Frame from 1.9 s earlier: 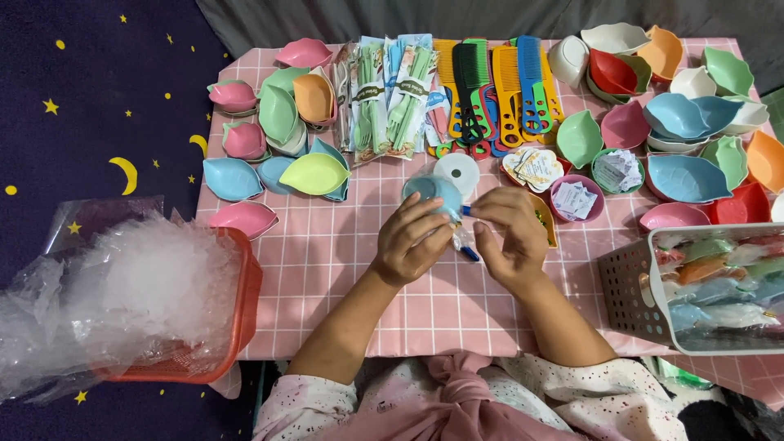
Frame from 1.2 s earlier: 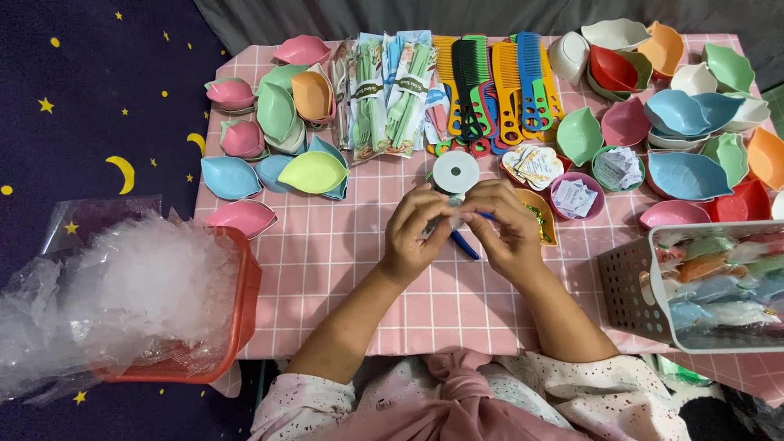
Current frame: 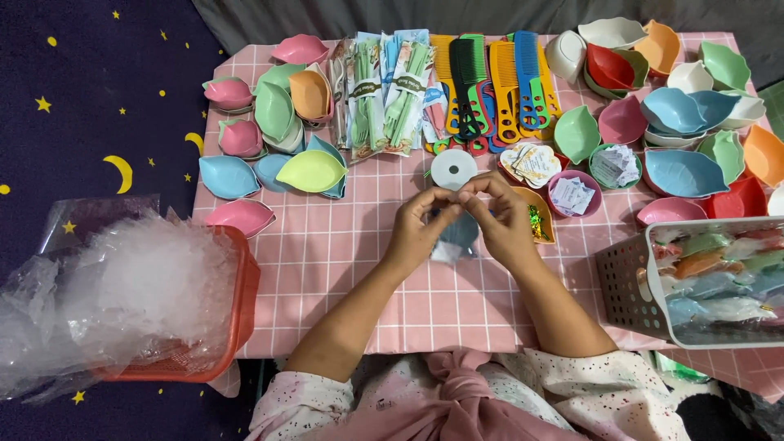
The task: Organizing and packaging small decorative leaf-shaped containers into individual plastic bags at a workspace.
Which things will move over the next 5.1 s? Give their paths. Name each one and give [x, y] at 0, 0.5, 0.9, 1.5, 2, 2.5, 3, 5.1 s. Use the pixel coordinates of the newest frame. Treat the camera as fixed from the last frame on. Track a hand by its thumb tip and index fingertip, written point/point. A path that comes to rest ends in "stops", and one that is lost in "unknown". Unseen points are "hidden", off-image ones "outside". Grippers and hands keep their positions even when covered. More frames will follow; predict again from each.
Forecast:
blue leaf dish in clear bag: [456, 232] [420, 197] [441, 193] [447, 194] [445, 199] [443, 202] [447, 206] outside
left hand: [461, 208]/[462, 200] [388, 170]/[387, 176] [398, 172]/[401, 180] [408, 170]/[408, 174] [410, 172]/[406, 185] [413, 175]/[409, 183] [419, 176]/[419, 189] [297, 190]/[275, 171]
right hand: [461, 194]/[459, 196] [460, 194]/[458, 185] [478, 182]/[479, 185] [436, 227]/[462, 157] [437, 222]/[453, 175] [439, 225]/[452, 179] [429, 233]/[447, 175] outside

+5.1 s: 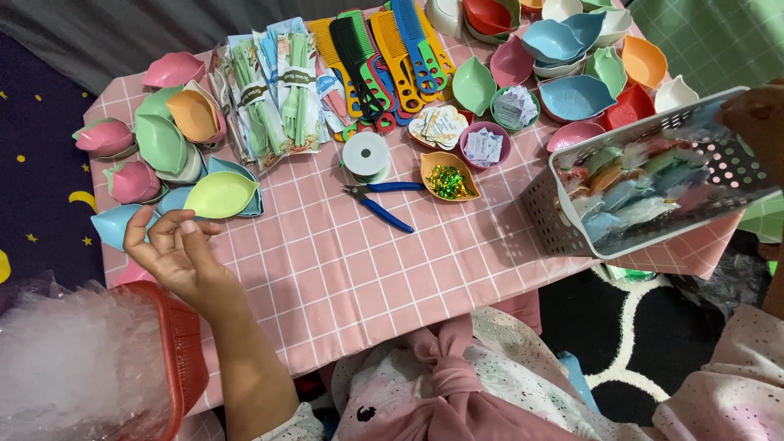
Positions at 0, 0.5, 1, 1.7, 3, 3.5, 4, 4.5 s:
yellow-green leaf dish: [220, 195] [220, 195] [220, 195] [220, 195] [220, 195] [220, 195] [219, 199] [271, 173]
clear plastic bag: hidden hidden hidden hidden [352, 283] [343, 286] [345, 275] [332, 261]
left hand: [185, 224]/[153, 210] [189, 221]/[156, 208] [186, 223]/[150, 212] [140, 370]/[116, 384] [324, 239]/[327, 242] [314, 266]/[303, 239] [307, 261]/[298, 251] [298, 241]/[299, 235]
right hand: [720, 108]/[723, 113] [714, 123]/[726, 128] [748, 108]/[734, 148] [464, 198]/[471, 198] [455, 202]/[458, 200] [306, 196]/[312, 194] [250, 191]/[259, 186] [283, 138]/[267, 136]

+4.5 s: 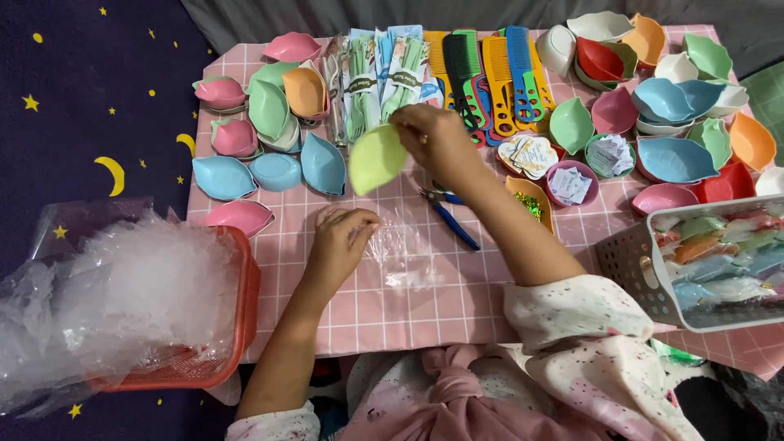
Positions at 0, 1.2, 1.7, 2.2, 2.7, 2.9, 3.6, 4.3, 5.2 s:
yellow-green leaf dish: [377, 158] [411, 220] [410, 213] [408, 224] [408, 220] [406, 216] [405, 193] [408, 197] [418, 220]
clear plastic bag: [403, 255] [412, 220] [413, 218] [411, 221] [412, 213] [409, 208] [406, 188] [409, 190] [418, 214]
left hand: [376, 228]/[379, 222] [401, 199]/[403, 159] [384, 184]/[415, 178] [399, 191]/[427, 194] [388, 187]/[433, 197] [400, 194]/[428, 194] [379, 165]/[416, 172] [392, 174]/[416, 168] [409, 190]/[428, 200]
right hand: [400, 130]/[387, 124] [414, 183]/[407, 178] [416, 177]/[412, 172] [417, 182]/[414, 175] [418, 161]/[411, 165] [433, 147]/[426, 140] [609, 140]/[611, 137] [590, 124]/[594, 107] [438, 162]/[425, 158]

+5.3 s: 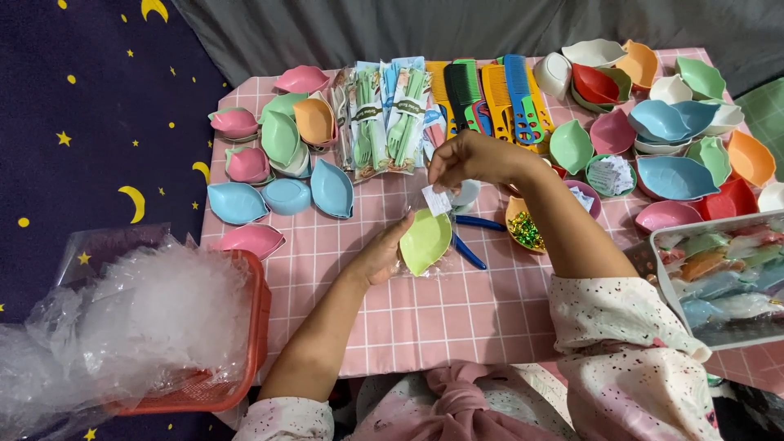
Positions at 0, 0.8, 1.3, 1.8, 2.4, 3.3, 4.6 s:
yellow-green leaf dish: [425, 240] [417, 230] [416, 225] [419, 227] [425, 231] [412, 257] [411, 256]
clear plastic bag: [425, 234] [417, 220] [417, 217] [419, 220] [424, 224] [416, 242] [416, 242]
small white paper label: [437, 200] [416, 232] [413, 229] [422, 234] [432, 235] [409, 259] [404, 258]
left hand: [416, 210]/[438, 222] [399, 198]/[434, 208] [393, 204]/[412, 186] [393, 201]/[408, 188] [400, 209]/[410, 196] [418, 217]/[429, 223] [414, 231]/[415, 212]
right hand: [442, 188]/[430, 185] [434, 190]/[431, 187] [431, 199]/[429, 179] [425, 181]/[422, 182] [415, 191]/[420, 190] [428, 209]/[426, 194] [442, 216]/[437, 213]

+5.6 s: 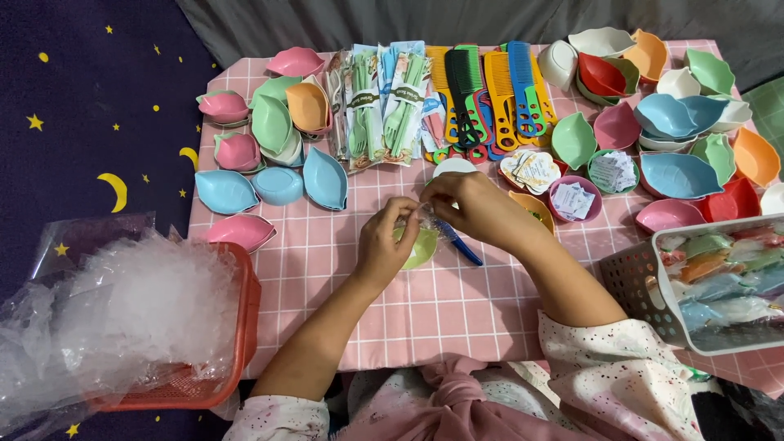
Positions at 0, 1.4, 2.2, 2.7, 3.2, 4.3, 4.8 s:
yellow-green leaf dish: [414, 246] [417, 252] [412, 244] [421, 234] [421, 233] [412, 240] [404, 233]
clear plastic bag: [418, 234] [418, 239] [412, 233] [419, 226] [418, 225] [412, 233] [404, 226]
small white paper label: hidden [410, 255] [409, 246] [414, 242] [420, 238] [413, 245] hidden
left hand: [415, 216]/[417, 208] [421, 216]/[415, 205] [403, 209]/[403, 204] [404, 214]/[403, 204] [405, 212]/[401, 207] [395, 210]/[393, 206] [406, 217]/[395, 196]
right hand: [433, 205]/[425, 200] [434, 206]/[428, 205] [418, 209]/[414, 188] [414, 210]/[410, 209] [414, 211]/[404, 183] [403, 218]/[400, 212] [412, 210]/[399, 206]

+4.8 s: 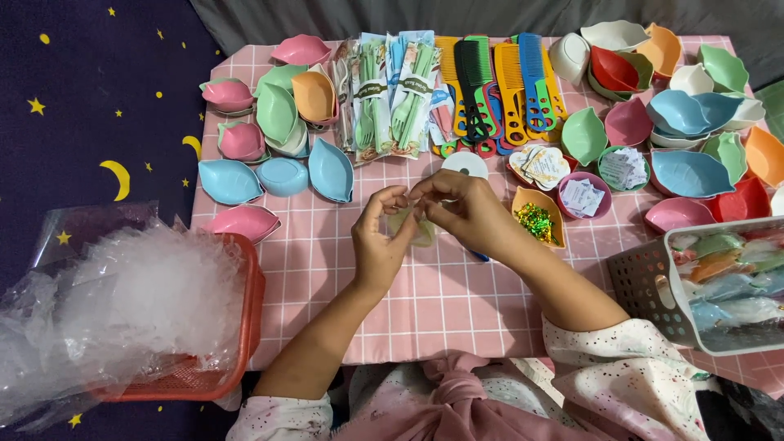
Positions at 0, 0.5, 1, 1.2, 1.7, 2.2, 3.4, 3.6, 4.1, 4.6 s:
yellow-green leaf dish: [413, 228] [415, 222] [416, 223] [422, 226] [417, 229] [414, 230] [420, 232] [417, 254] [418, 246] [410, 238]
clear plastic bag: [413, 220] [415, 216] [415, 218] [420, 221] [417, 224] [413, 225] [420, 228] [418, 244] [419, 237] [410, 232]
small white paper label: hidden hidden hidden hidden [426, 235] hidden [422, 238] [416, 262] [420, 257] [415, 249]
left hand: [415, 211]/[404, 191] [404, 209]/[401, 200] [402, 203]/[400, 195] [411, 209]/[404, 195] [401, 204]/[399, 198] [395, 202]/[395, 201] [416, 210]/[415, 195] [420, 214]/[427, 204] [415, 204]/[425, 206] [393, 192]/[407, 188]
right hand: [422, 205]/[409, 201] [415, 212]/[419, 204] [413, 213]/[412, 212] [414, 209]/[413, 208] [414, 208]/[413, 204] [410, 213]/[409, 214] [422, 218]/[420, 212] [425, 217]/[420, 214] [425, 200]/[419, 196] [421, 205]/[415, 206]

